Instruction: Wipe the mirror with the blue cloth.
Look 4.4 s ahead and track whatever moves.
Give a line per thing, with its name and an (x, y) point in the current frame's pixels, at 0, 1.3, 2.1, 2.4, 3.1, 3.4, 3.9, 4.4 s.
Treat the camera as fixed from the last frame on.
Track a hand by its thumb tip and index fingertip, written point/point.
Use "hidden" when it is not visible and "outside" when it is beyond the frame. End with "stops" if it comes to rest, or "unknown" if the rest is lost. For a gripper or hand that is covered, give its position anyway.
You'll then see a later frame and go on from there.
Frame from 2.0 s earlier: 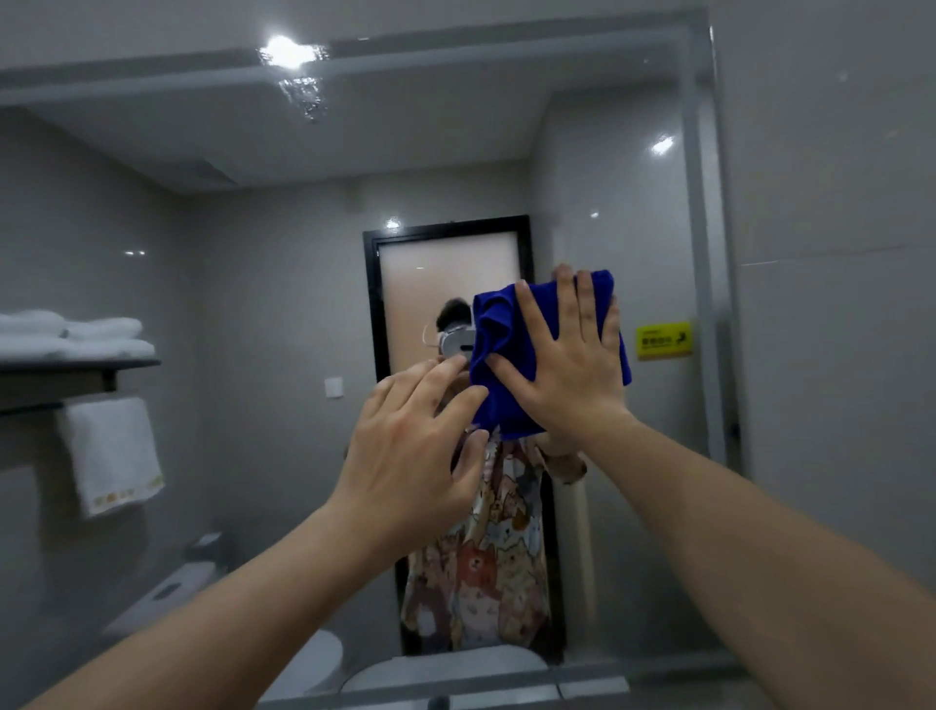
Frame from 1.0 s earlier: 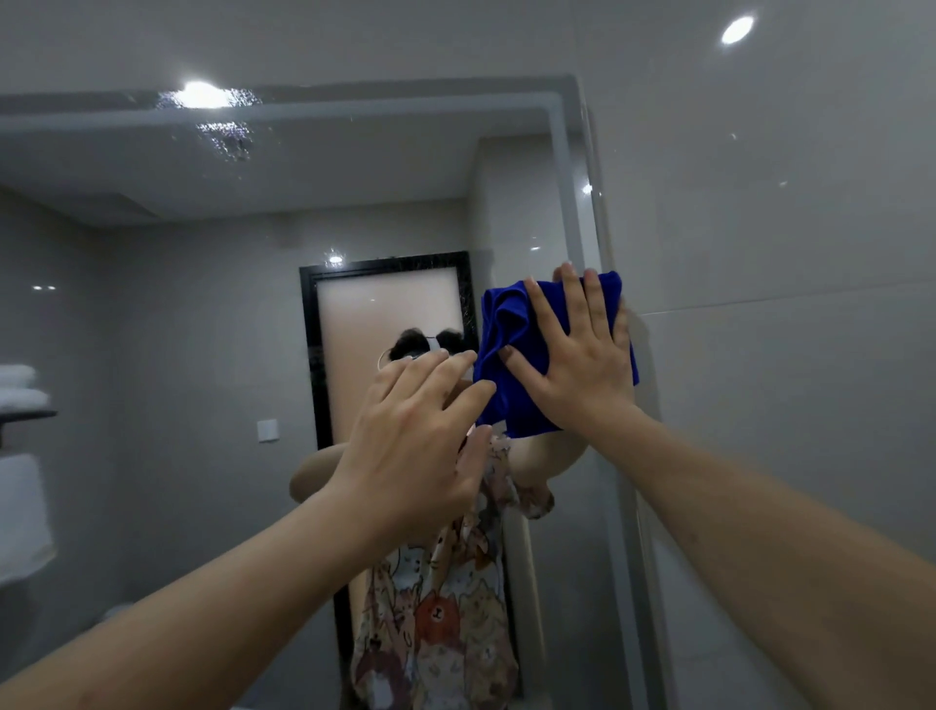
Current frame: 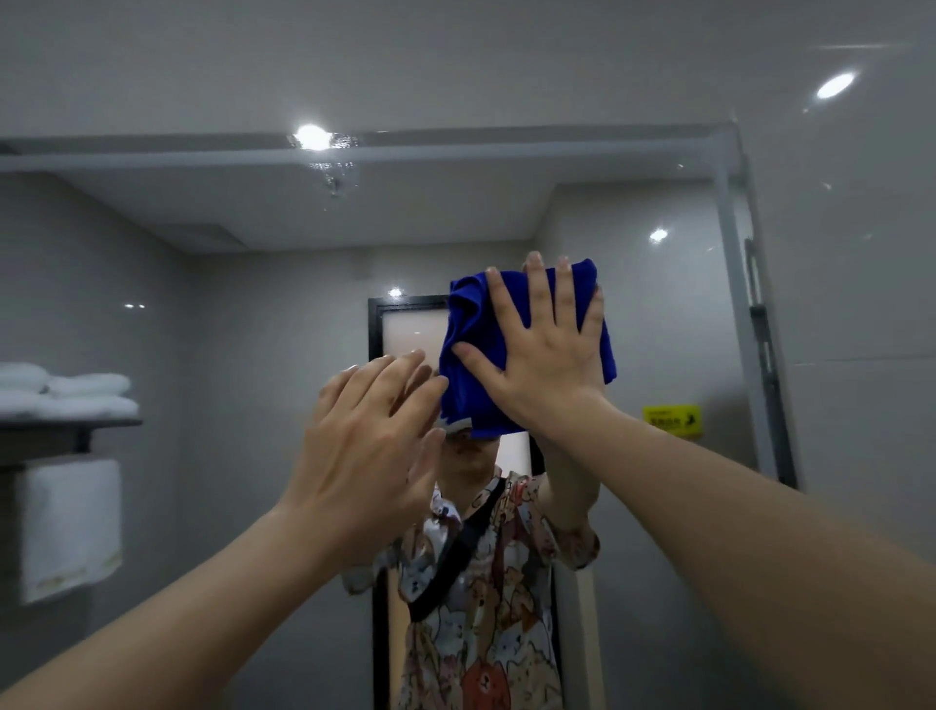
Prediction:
blue cleaning cloth: (524, 347) (149, 381) outside outside outside outside (193, 279) (208, 281)
left hand: (437, 434)/(429, 384) outside outside outside outside outside (43, 440)/(80, 381) (110, 385)/(118, 327)
right hand: (461, 339)/(498, 267) (53, 385)/(128, 302) outside outside outside outside (110, 270)/(167, 198) (126, 277)/(182, 204)

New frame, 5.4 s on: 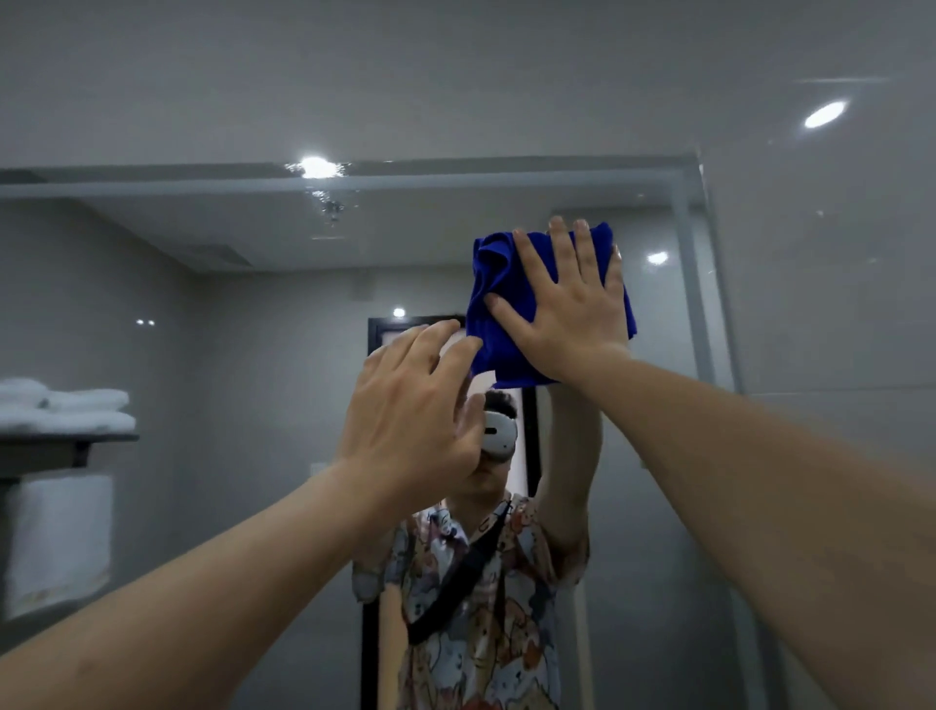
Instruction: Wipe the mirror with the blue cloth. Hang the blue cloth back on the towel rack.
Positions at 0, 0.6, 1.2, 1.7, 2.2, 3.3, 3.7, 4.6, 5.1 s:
blue cleaning cloth: (547, 303) (655, 276) (616, 221) (480, 222) (235, 246) outside outside outside outside
left hand: (479, 398)/(470, 343) (571, 389)/(564, 339) (466, 320)/(460, 277) (297, 332)/(300, 283) outside/(22, 300) outside outside outside outside
right hand: (494, 294)/(526, 229) (607, 253)/(643, 196) (567, 195)/(608, 149) (418, 198)/(467, 148) (155, 223)/(225, 174) outside outside outside outside

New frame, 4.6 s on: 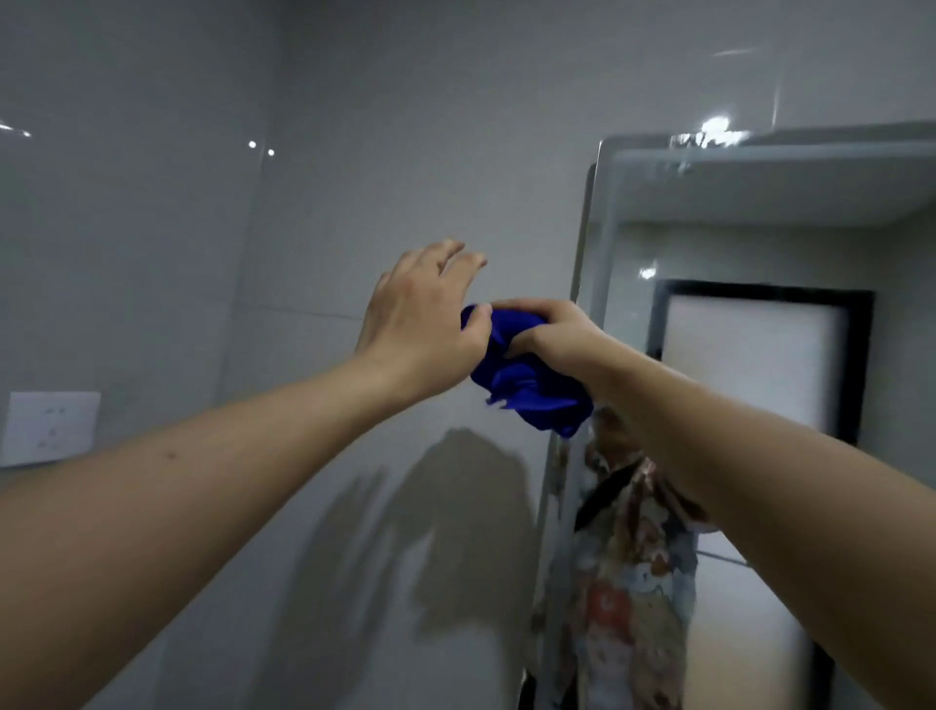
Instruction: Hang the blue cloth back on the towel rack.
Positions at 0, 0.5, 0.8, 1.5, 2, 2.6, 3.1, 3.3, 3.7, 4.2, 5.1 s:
blue cleaning cloth: (528, 372) (669, 532) (739, 685) outside outside outside outside outside outside outside outside
left hand: (479, 303)/(473, 258) (619, 409)/(586, 349) (699, 552)/(658, 491) outside outside outside outside outside outside outside outside
right hand: (515, 353)/(481, 319) (658, 490)/(640, 466) (736, 621)/(689, 591) outside outside outside outside outside outside outside outside

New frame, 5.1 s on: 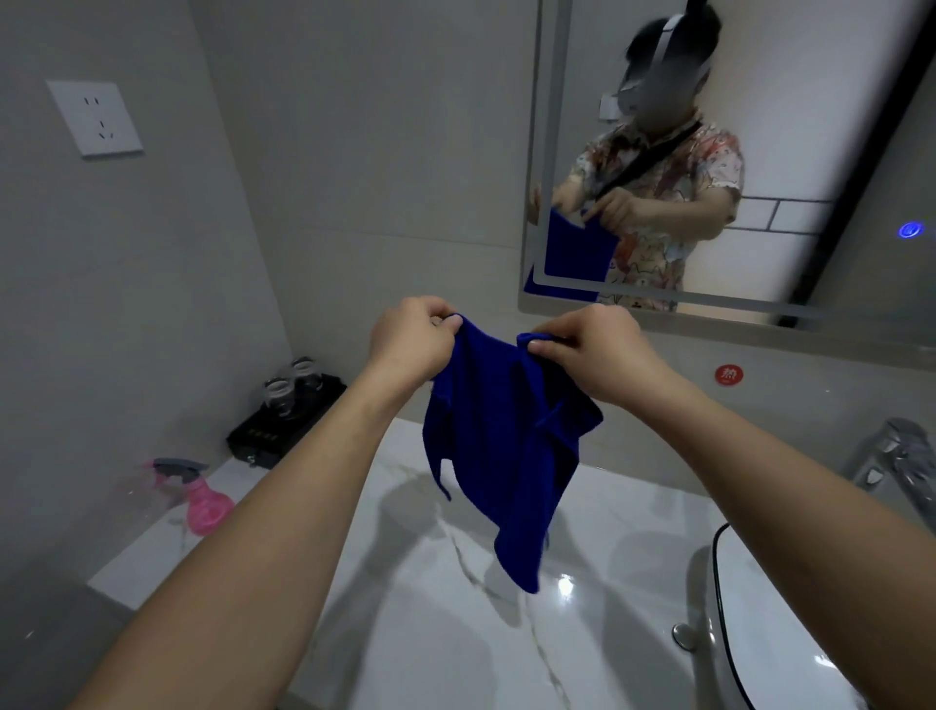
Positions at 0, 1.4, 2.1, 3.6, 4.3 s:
blue cleaning cloth: (507, 436) (486, 443) (496, 439) (526, 449) (552, 462)
left hand: (452, 314)/(462, 325) (425, 383)/(425, 387) (433, 374)/(423, 370) (426, 386)/(405, 385) (573, 389)/(566, 371)
right hand: (531, 338)/(526, 337) (559, 408)/(578, 405) (595, 389)/(595, 387) (607, 340)/(617, 351) (582, 330)/(593, 333)

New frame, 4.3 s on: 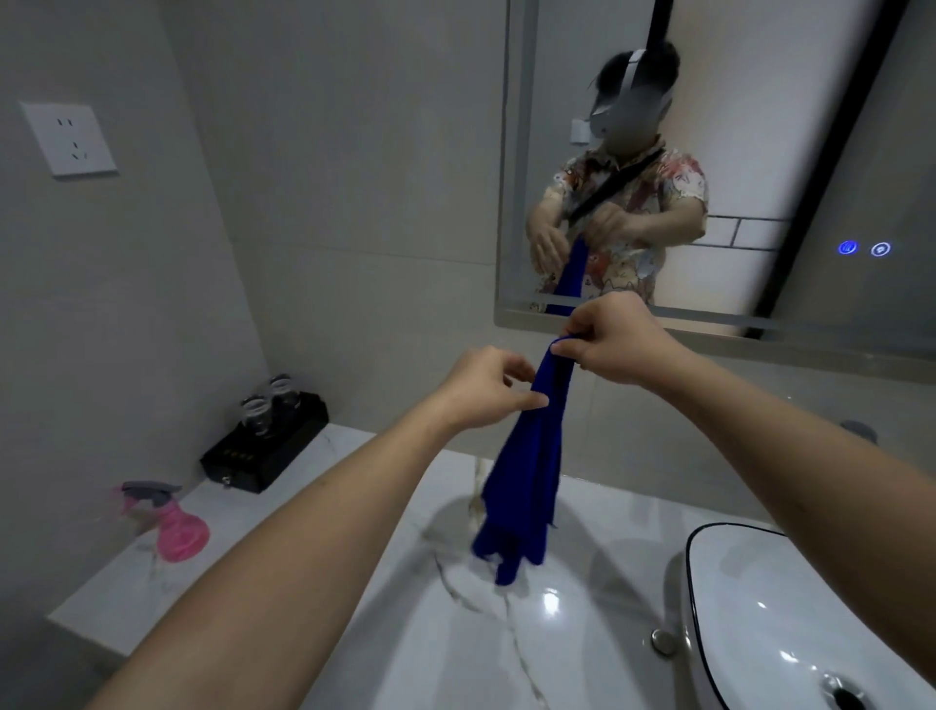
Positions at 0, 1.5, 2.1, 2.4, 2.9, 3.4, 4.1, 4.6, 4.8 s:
blue cleaning cloth: (526, 471) (521, 470) (497, 463) (496, 444) (486, 418) (371, 417) (4, 461) outside outside
left hand: (545, 399)/(539, 382) (486, 449)/(472, 452) (446, 428)/(473, 418) (447, 431)/(457, 423) (416, 398)/(412, 401) (261, 378)/(277, 379) outside outside outside
right hand: (553, 343)/(563, 345) (532, 341)/(537, 342) (576, 329)/(582, 331) (579, 319)/(585, 324) (554, 304)/(557, 297) (458, 236)/(460, 238) (154, 202)/(155, 193) outside outside

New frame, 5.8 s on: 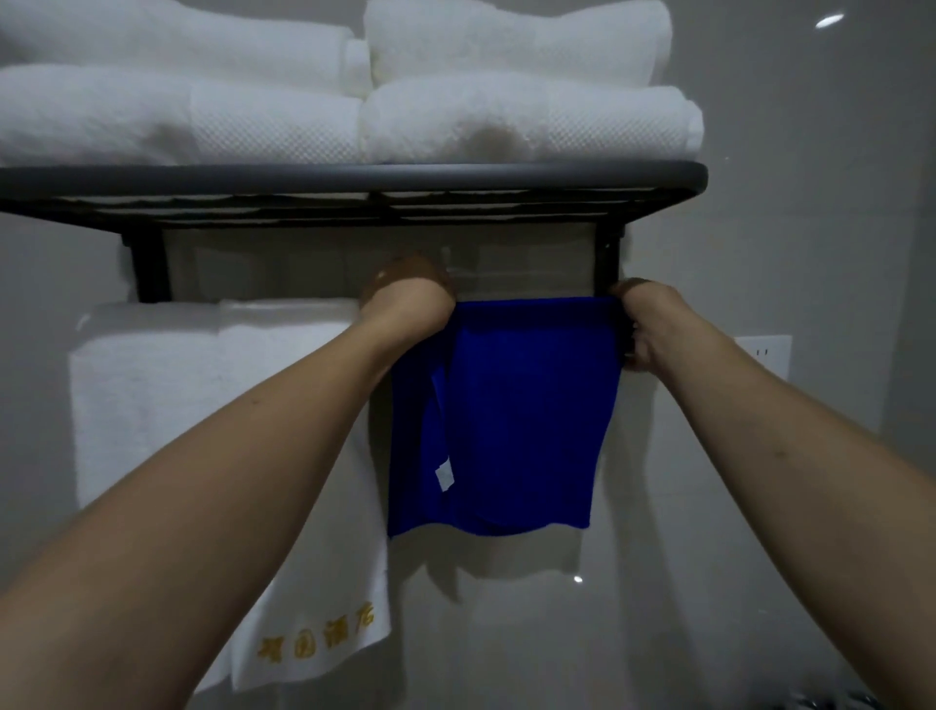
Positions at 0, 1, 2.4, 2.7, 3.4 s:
blue cleaning cloth: (502, 414) (512, 424) (518, 396) stops
left hand: (437, 289)/(439, 297) (424, 299)/(434, 285) (422, 396)/(434, 390) (432, 397)/(447, 398) (413, 324)/(418, 353)
right hand: (607, 297)/(604, 303) (578, 367)/(597, 357) (611, 429)/(598, 398) (619, 423)/(611, 396) (613, 311)/(610, 320)

